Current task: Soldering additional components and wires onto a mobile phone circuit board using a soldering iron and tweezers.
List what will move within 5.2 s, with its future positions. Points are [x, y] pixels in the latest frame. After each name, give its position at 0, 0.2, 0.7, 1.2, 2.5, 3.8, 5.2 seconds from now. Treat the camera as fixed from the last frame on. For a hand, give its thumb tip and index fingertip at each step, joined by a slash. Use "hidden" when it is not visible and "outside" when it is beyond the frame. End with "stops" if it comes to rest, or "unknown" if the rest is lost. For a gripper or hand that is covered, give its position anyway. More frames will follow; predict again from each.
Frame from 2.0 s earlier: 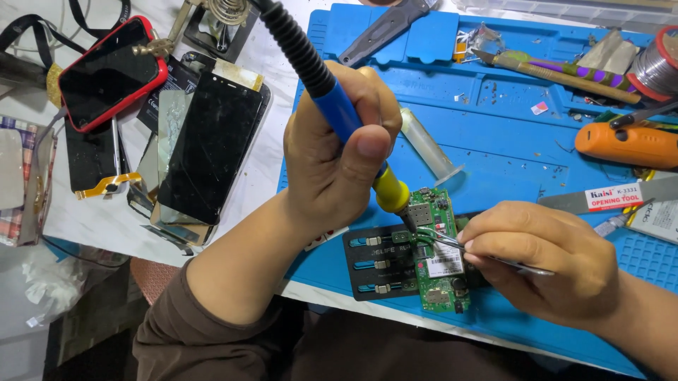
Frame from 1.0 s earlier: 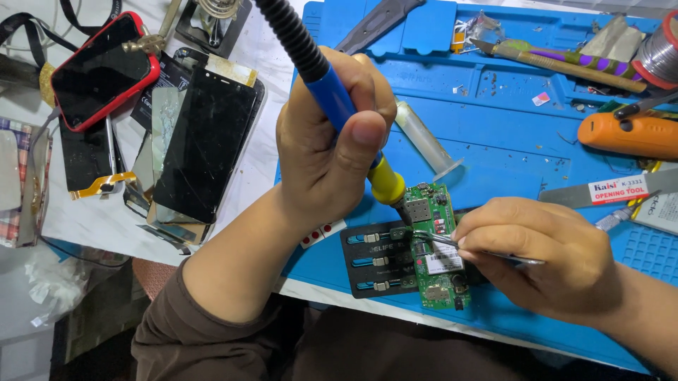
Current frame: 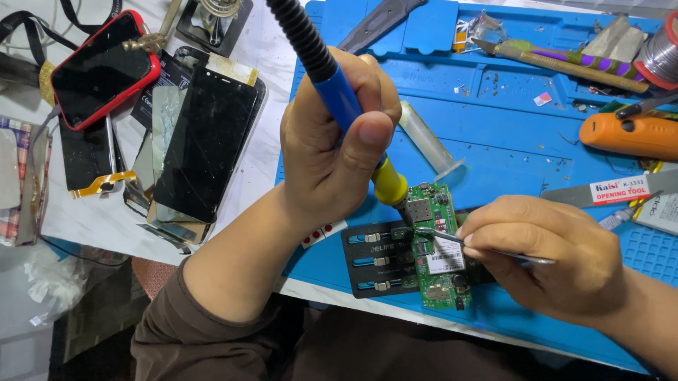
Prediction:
blue and yellow soldering iron: [341, 103] [340, 101] [340, 102] [340, 106] [341, 110] [330, 114] [336, 117]
left hand: [375, 118]/[374, 115] [375, 119]/[373, 115] [375, 119]/[373, 115] [377, 121]/[375, 117] [380, 127]/[371, 120] [372, 129]/[364, 122] [375, 134]/[371, 124]

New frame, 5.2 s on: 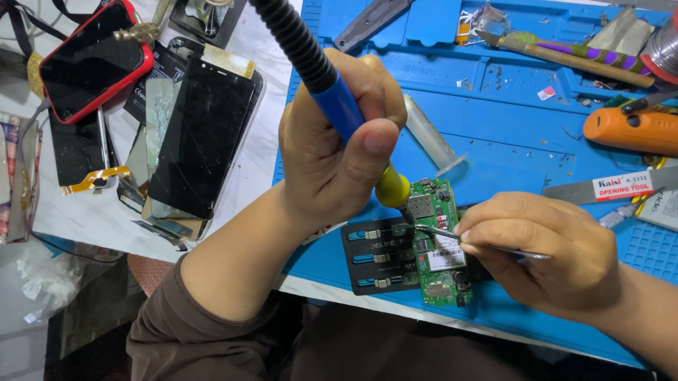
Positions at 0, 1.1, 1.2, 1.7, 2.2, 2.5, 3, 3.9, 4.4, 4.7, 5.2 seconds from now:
left hand: [383, 128]/[376, 118] [384, 131]/[378, 120] [384, 130]/[378, 120] [386, 134]/[375, 126] [386, 134]/[379, 123] [388, 137]/[381, 125] [389, 133]/[377, 124] [393, 133]/[381, 125] [388, 137]/[377, 128] [395, 137]/[382, 128] [393, 134]/[381, 126]

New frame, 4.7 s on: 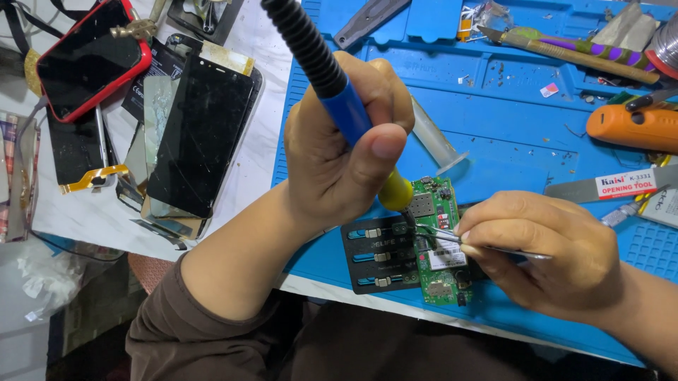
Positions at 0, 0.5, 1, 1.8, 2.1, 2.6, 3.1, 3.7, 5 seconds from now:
blue and yellow soldering iron: [349, 115] [347, 114] [346, 114] [347, 114] [342, 116] [335, 112] [344, 113] stops
left hand: [395, 135]/[382, 126] [393, 132]/[381, 124] [390, 133]/[383, 121] [393, 132]/[381, 123] [388, 135]/[381, 122] [378, 132]/[370, 117] [386, 133]/[379, 121] [393, 132]/[381, 123] [393, 132]/[381, 123]

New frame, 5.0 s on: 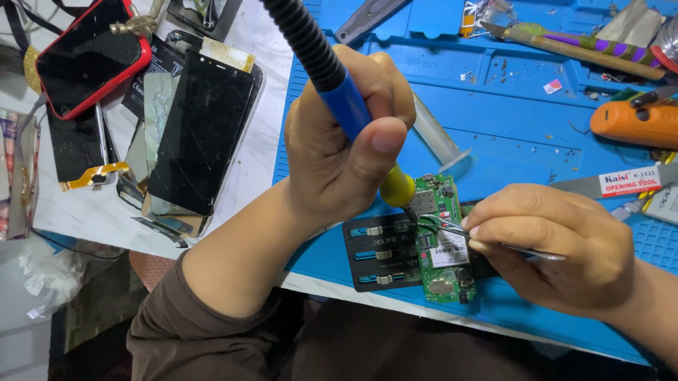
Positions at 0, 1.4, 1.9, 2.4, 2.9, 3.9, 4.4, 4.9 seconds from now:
left hand: [395, 127]/[382, 119] [393, 125]/[381, 118] [393, 125]/[381, 118] [392, 121]/[379, 114] [393, 125]/[381, 118] [395, 118]/[382, 111] [391, 116]/[379, 109] [386, 115]/[375, 108]

